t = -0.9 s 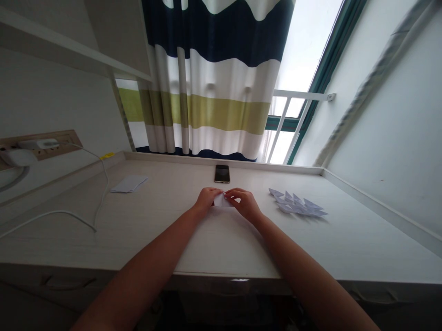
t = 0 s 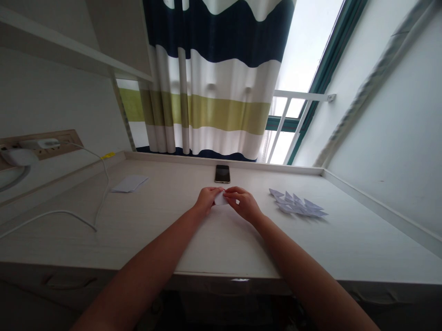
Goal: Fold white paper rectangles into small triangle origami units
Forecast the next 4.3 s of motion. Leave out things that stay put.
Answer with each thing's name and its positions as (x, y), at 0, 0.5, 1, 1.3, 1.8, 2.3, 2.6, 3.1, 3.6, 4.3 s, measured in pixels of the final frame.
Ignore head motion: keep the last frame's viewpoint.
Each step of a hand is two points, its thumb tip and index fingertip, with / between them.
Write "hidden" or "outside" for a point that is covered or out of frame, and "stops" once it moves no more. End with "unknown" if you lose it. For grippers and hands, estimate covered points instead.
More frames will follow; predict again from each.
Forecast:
white folded origami paper: (221, 200) (225, 195) (228, 197) (228, 197) (228, 198) (226, 196) (226, 194) (227, 194) (230, 198) (231, 198)
left hand: (225, 188)/(225, 190) (228, 196)/(226, 184) (230, 200)/(231, 192) (229, 200)/(230, 192) (231, 201)/(230, 194) (229, 197)/(227, 191) (228, 195)/(226, 190) stops
right hand: (226, 199)/(221, 197) (229, 194)/(226, 193) (231, 193)/(232, 195) (231, 193)/(231, 195) (231, 194)/(231, 195) (231, 195)/(230, 197) (231, 195)/(231, 197) (231, 193)/(232, 195) stops

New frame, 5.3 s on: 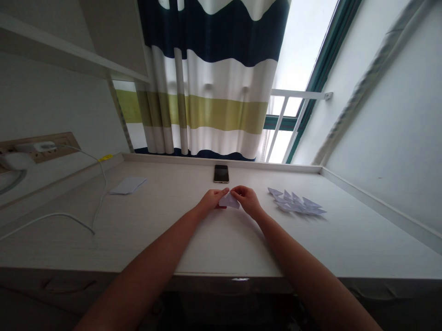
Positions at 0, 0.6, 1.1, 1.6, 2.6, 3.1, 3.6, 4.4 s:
left hand: (230, 190)/(231, 197) (232, 192)/(226, 201) (234, 196)/(231, 200) (233, 196)/(229, 202) (235, 201)/(231, 203) (233, 200)/(230, 202) stops

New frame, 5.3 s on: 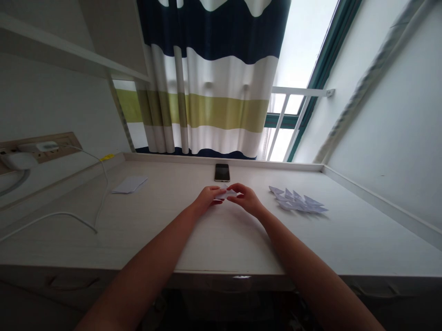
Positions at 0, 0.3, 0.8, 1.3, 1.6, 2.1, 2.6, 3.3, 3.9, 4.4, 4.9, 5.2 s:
right hand: (227, 199)/(228, 190) (227, 197)/(227, 192) (228, 199)/(226, 191) (228, 200)/(226, 191) (228, 200)/(226, 192) (229, 200)/(226, 194) (227, 201)/(228, 194) (230, 192)/(232, 191) (233, 189)/(236, 187) stops

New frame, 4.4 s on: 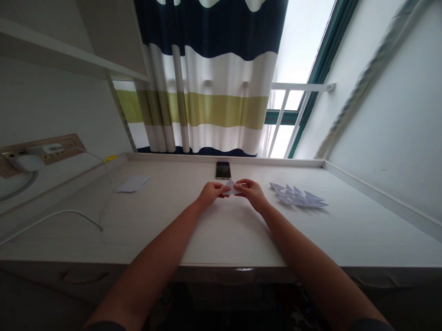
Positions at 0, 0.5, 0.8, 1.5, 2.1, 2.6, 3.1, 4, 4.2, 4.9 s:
left hand: (231, 188)/(230, 190) (229, 184)/(228, 187) (228, 183)/(227, 186) (222, 182)/(227, 184) (230, 188)/(230, 184) (229, 188)/(229, 181) (229, 187)/(229, 181) (228, 186)/(228, 182) (229, 187)/(230, 184) (231, 189)/(231, 189)

